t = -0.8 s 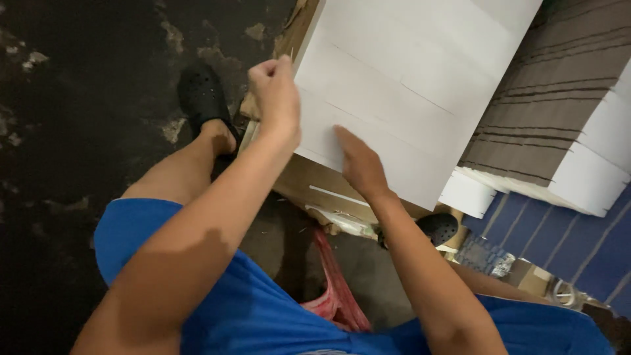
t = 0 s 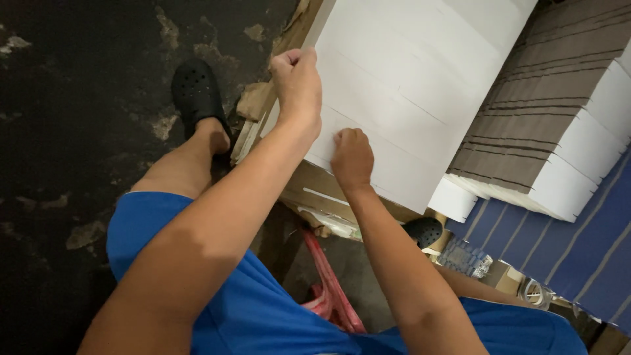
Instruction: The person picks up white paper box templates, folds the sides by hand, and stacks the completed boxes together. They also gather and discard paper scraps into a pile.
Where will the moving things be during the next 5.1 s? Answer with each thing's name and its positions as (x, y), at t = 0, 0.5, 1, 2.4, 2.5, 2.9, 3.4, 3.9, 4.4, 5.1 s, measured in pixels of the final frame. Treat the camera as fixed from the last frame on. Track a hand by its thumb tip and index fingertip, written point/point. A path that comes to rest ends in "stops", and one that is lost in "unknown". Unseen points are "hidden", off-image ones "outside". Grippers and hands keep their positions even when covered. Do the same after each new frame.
thin white paper scrap: (271, 67) (272, 53) (297, 55) (500, 269) (511, 281) (498, 207) outside hidden hidden hidden
left hand: (310, 50)/(308, 55) (314, 51)/(304, 53) (322, 55)/(309, 56) (362, 150)/(355, 152) (362, 150)/(355, 153) (327, 160)/(323, 159) (324, 154)/(311, 157) (322, 176)/(315, 158) (342, 154)/(328, 110) (372, 170)/(329, 115)

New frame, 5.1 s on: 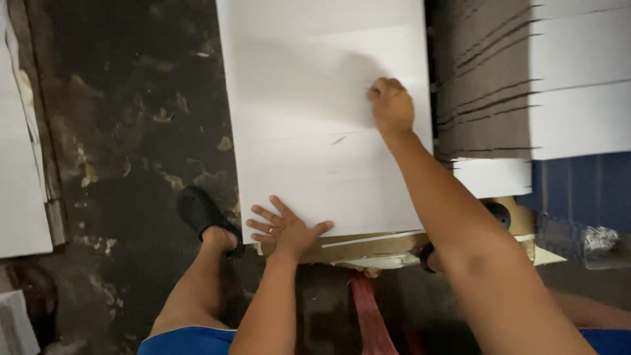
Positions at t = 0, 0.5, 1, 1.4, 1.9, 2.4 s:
left hand: (332, 225)/(269, 199) (330, 223)/(269, 195) (330, 227)/(267, 201) (329, 229)/(263, 205) (317, 236)/(254, 211) (286, 215)/(225, 186)
right hand: (368, 94)/(373, 92) (348, 122)/(351, 118) (353, 122)/(352, 124) (455, 157)/(458, 159) (541, 251)/(538, 256) outside/(624, 265)

